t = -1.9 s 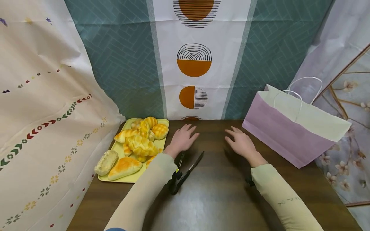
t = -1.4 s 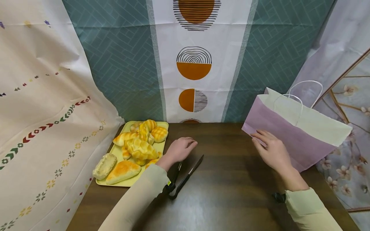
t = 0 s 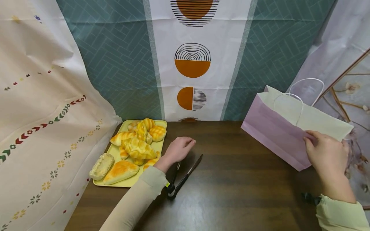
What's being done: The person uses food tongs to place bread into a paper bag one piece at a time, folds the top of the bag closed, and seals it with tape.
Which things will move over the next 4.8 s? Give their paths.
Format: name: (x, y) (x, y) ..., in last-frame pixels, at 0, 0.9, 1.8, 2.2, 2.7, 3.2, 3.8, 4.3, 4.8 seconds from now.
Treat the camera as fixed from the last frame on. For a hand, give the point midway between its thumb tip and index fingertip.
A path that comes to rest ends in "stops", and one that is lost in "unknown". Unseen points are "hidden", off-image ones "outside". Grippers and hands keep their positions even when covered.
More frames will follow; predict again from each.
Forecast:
purple paper bag: (293, 128) (272, 132) (257, 146) (257, 147) (255, 146) (260, 147) (257, 149) (254, 150) (251, 149)
left hand: (194, 142) (204, 137) (233, 145) (230, 153) (227, 156) (220, 159) (225, 161) (227, 145) (191, 149)
right hand: (307, 135) (292, 141) (289, 157) (298, 139) (293, 143) (298, 150) (296, 152) (291, 148) (290, 147)

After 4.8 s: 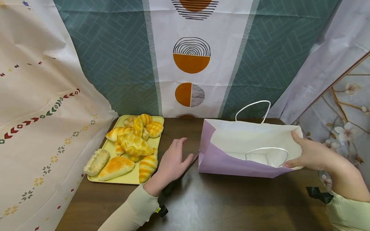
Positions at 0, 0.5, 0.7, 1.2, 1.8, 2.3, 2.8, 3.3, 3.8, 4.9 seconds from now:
black metal food tongs: (191, 163) (191, 163) (184, 164) (184, 165) (179, 165) (172, 165) (149, 149) (120, 146) (107, 142) (107, 135)
left hand: (188, 147) (182, 165) (181, 166) (180, 165) (177, 165) (174, 164) (149, 152) (125, 146) (113, 143) (111, 135)
right hand: (288, 147) (287, 147) (287, 147) (288, 147) (287, 146) (287, 146) (287, 145) (288, 148) (287, 148) (280, 141)

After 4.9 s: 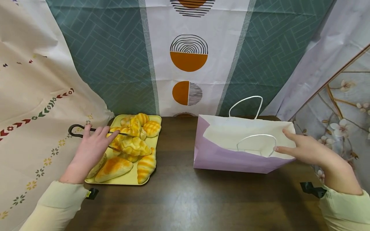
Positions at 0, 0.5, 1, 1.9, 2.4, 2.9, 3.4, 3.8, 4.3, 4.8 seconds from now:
purple paper bag: (242, 144) (241, 144) (241, 145) (237, 146) (236, 145) (234, 147) stops
black metal food tongs: (104, 136) (100, 142) (102, 140) (126, 129) (148, 119) (179, 121) (191, 118) (199, 119) (208, 124) (217, 127)
wide braided yellow bread: (134, 146) (133, 147) (141, 137) (167, 122) (193, 114) (227, 122) (241, 125) (250, 127) (252, 133) (250, 139)
left hand: (107, 136) (105, 143) (111, 141) (133, 127) (155, 118) (186, 122) (201, 118) (208, 120) (217, 125) (224, 128)
right hand: (278, 139) (278, 141) (280, 143) (273, 142) (272, 142) (271, 143) (272, 144) (270, 143) (270, 145) (269, 142)

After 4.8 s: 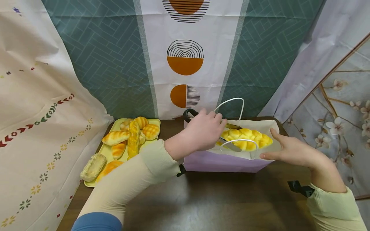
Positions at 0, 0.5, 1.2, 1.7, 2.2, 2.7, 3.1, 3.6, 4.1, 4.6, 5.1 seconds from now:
black metal food tongs: (212, 128) (218, 132) (219, 134) (216, 135) (195, 127) (167, 130) (143, 138) (122, 156) (124, 167) (130, 175) (130, 177)
wide braided yellow bread: (245, 139) (243, 151) (230, 155) stops
left hand: (219, 129) (220, 140) (219, 140) (220, 139) (202, 128) (170, 130) (143, 137) (122, 153) (126, 165) (129, 175) (129, 178)

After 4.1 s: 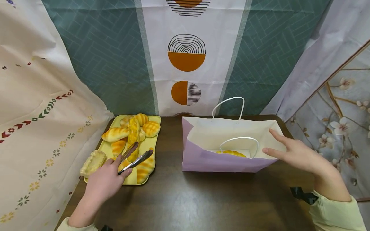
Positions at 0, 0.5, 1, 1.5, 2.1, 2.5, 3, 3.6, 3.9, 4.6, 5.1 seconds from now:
black metal food tongs: (123, 165) (129, 173) (130, 175) (131, 175) (130, 174) (130, 173) (130, 170) (130, 164) (130, 160) (131, 153) (133, 148)
orange-striped croissant roll: (146, 167) (146, 167) (146, 167) (145, 165) (145, 163) (147, 160) (149, 155) (151, 146) (153, 140) (154, 128) (158, 124)
left hand: (125, 163) (128, 173) (129, 176) (130, 176) (130, 175) (132, 174) (133, 169) (133, 161) (134, 156) (134, 148) (136, 145)

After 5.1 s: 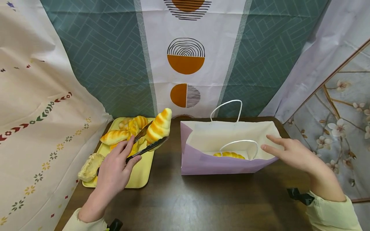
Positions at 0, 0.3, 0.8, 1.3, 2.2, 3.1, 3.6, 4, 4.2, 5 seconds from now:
black metal food tongs: (133, 150) (139, 142) (156, 134) (177, 130) (198, 132) (198, 131) (194, 131) (194, 133) (193, 132) (194, 123)
orange-striped croissant roll: (159, 126) (167, 121) (191, 117) (220, 119) (234, 137) (214, 151) (205, 154) stops
left hand: (136, 147) (141, 141) (162, 134) (183, 130) (208, 136) (199, 145) (197, 142) (196, 141) (195, 137) (200, 123)

